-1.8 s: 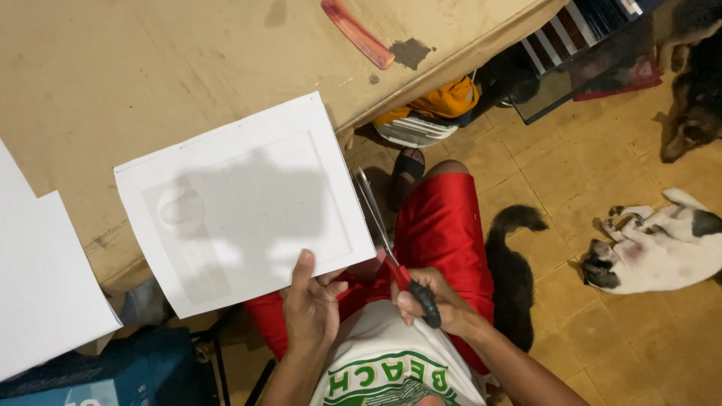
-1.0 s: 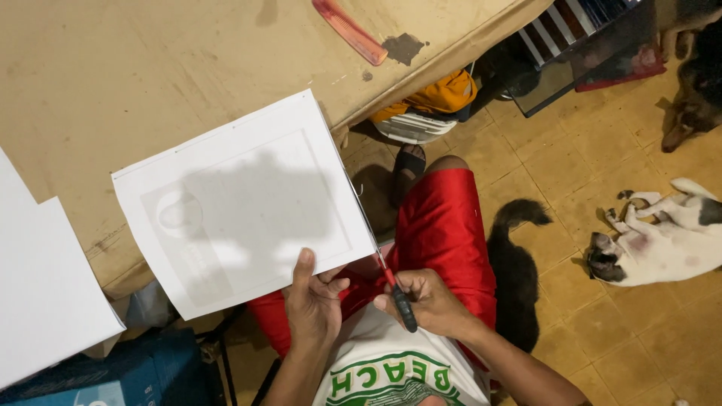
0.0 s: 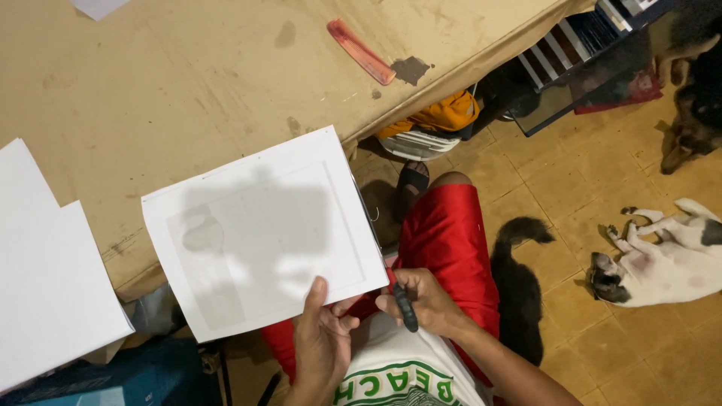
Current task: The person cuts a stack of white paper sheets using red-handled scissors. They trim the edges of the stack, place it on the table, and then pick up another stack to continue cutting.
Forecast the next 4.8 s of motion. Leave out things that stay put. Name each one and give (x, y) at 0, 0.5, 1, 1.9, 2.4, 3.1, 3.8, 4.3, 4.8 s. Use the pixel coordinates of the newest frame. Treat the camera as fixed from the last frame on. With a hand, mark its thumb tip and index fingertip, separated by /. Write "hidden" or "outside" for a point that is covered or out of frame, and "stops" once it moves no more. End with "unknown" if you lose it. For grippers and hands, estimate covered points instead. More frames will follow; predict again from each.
thick stack of white printed pages: (264, 233) (266, 234) (264, 234) (265, 245) (266, 244) (269, 243) (267, 247) (236, 253) (193, 143)
red-handled scissors: (390, 276) (391, 279) (394, 284) (382, 265) (388, 274) (385, 268) (378, 257) (409, 228) (408, 38)
left hand: (321, 283)/(335, 267) (321, 283)/(336, 268) (318, 284)/(332, 269) (314, 296)/(335, 282) (316, 296)/(338, 282) (320, 295)/(334, 283) (317, 302)/(330, 288) (266, 318)/(259, 297) (111, 150)/(118, 154)
right hand: (376, 301)/(395, 306) (375, 301)/(398, 312) (383, 316)/(400, 320) (366, 292)/(379, 300) (376, 308)/(385, 304) (373, 299)/(386, 303) (363, 283)/(367, 284) (400, 260)/(415, 256) (417, 82)/(437, 76)

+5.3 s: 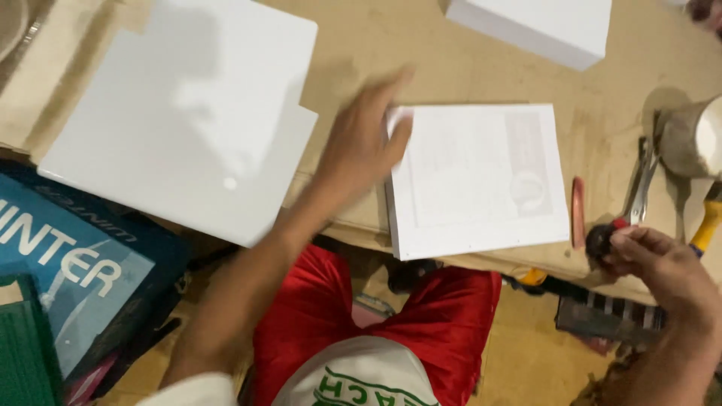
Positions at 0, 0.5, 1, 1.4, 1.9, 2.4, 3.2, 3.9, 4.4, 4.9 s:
thick stack of white printed pages: (477, 179) (470, 179) (466, 166) (469, 179) (463, 253) stops
blank white paper sheet: (180, 141) (180, 141) (180, 141) (183, 109) (390, 197) (533, 176) (500, 171) (479, 181) (464, 177) (466, 187)
left hand: (408, 117)/(410, 69) (399, 252)/(375, 212) (239, 252)/(243, 211) (224, 181)/(233, 152) (463, 336)/(341, 378) (327, 234)/(331, 207) (389, 251)/(383, 221) stops
right hand: (617, 238)/(616, 245) (543, 209)/(550, 206) (556, 222)/(558, 213) (578, 240)/(563, 243) (502, 258)/(532, 194) (624, 226)/(625, 213) (566, 184)/(592, 214) (565, 202)/(569, 191) (555, 214)/(566, 198) (540, 288)/(568, 257)

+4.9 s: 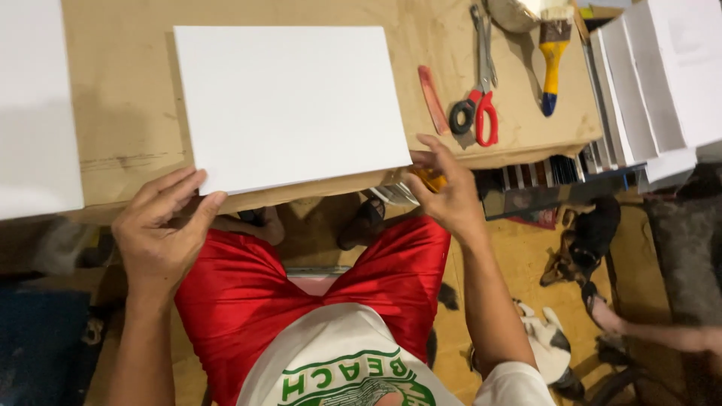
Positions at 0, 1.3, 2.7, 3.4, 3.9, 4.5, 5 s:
red plastic comb: (433, 100) (433, 100) (433, 100) (433, 100) (433, 100) (411, 72) (267, 141)
blank white paper sheet: (291, 105) (277, 81) (271, 74) (271, 78) stops
left hand: (222, 195)/(202, 173) (203, 169)/(179, 145) (195, 167)/(205, 167) (224, 162)/(221, 157) (254, 166)/(235, 147) (331, 168)/(333, 146) (230, 155)/(229, 124)
right hand: (404, 176)/(417, 137) (388, 151)/(389, 139) (379, 147)/(374, 142) (344, 153)/(337, 152) (427, 112)/(420, 77) (418, 94)/(416, 83) (285, 181)/(274, 136)

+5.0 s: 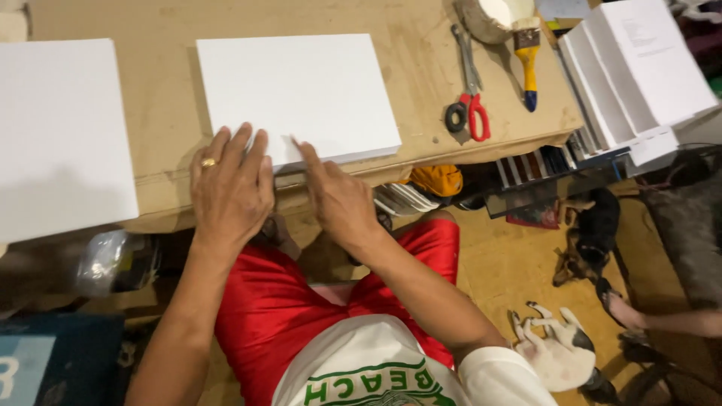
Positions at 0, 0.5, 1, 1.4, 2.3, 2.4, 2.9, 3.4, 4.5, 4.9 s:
thick stack of white printed pages: (344, 157) (344, 157) (344, 157) (344, 157) (344, 157) (344, 157) (344, 157) (344, 157) (298, 139) (310, 138)
red-handled scissors: (470, 91) (470, 91) (470, 91) (470, 91) (470, 91) (470, 91) (470, 91) (470, 91) (477, 106) (484, 156)
red plastic comb: (297, 145) (384, 143) (269, 158) (336, 142) (445, 124) (434, 109) (444, 94) stops
blank white paper sheet: (298, 99) (298, 99) (298, 99) (298, 99) (298, 99) (298, 99) (298, 99) (298, 99) (297, 134) (315, 110)
left hand: (266, 160)/(263, 134) (232, 160)/(230, 131) (221, 172)/(227, 134) (219, 170)/(229, 134) (221, 170)/(220, 126) (218, 171)/(213, 122) (236, 173)/(239, 160) (225, 182)/(233, 163) (321, 193)/(338, 177) (335, 166)/(342, 142)
right hand: (311, 181)/(301, 142) (384, 170)/(385, 141) (287, 193)/(275, 156) (340, 172)/(332, 135) (444, 143)/(452, 121) (438, 127)/(432, 103) (260, 175)/(256, 167) (403, 150)/(409, 151) (467, 131)/(483, 123) (464, 181)/(472, 179)

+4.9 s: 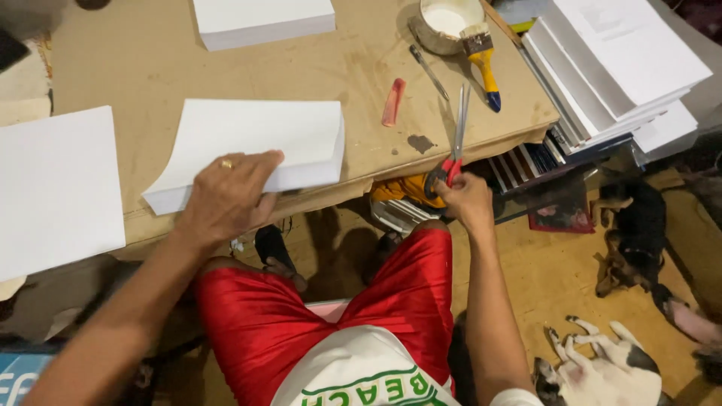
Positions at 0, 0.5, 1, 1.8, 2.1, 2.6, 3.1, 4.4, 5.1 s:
thick stack of white printed pages: (250, 160) (285, 157) (263, 164) (295, 162) (311, 160) (307, 165) (306, 165) (314, 166) (311, 168)
red-handled scissors: (455, 158) (437, 220) (407, 272) (386, 286) (390, 280) (385, 269) (381, 271) (386, 277) (386, 282)
left hand: (277, 183)/(277, 160) (215, 131)/(212, 129) (194, 226)/(178, 228) (328, 228)/(333, 220) (355, 212)/(357, 207) (355, 228)/(354, 224) (357, 228)/(354, 226) (361, 225)/(356, 217) (320, 220)/(333, 236)
right hand: (438, 185)/(450, 183) (419, 243)/(422, 244) (393, 299)/(393, 293) (363, 317)/(371, 314) (377, 311)/(375, 319) (373, 299)/(372, 313) (367, 300)/(371, 312) (364, 299)/(386, 314) (363, 302)/(380, 317)

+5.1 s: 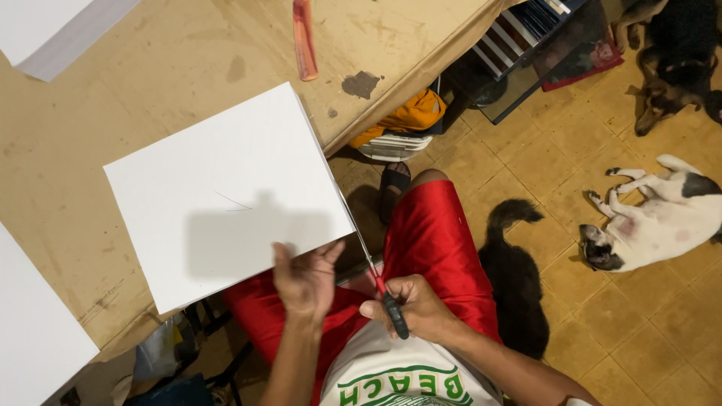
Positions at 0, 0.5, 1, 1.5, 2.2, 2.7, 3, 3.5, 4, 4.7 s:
thick stack of white printed pages: (228, 196) (238, 215) (242, 224) (243, 220) (251, 246) (252, 246) (252, 248) (252, 248) stops
red-handled scissors: (378, 279) (373, 272) (379, 276) (381, 273) (384, 282) (384, 280) (383, 281) (386, 285) (392, 289) (385, 285)
left hand: (278, 240)/(298, 253) (297, 257)/(308, 259) (303, 266)/(306, 281) (302, 263)/(309, 273) (308, 290)/(321, 292) (309, 288)/(325, 285) (307, 290)/(316, 296) (309, 291)/(325, 282) (314, 297)/(328, 291) (311, 297)/(331, 285)
right hand: (361, 309)/(386, 317) (359, 302)/(382, 312) (366, 305)/(394, 317) (371, 305)/(395, 315) (368, 306)/(398, 312) (364, 301)/(394, 315) (364, 299)/(391, 314) (367, 305)/(377, 313) (382, 318)/(400, 323) (366, 306)/(380, 312)

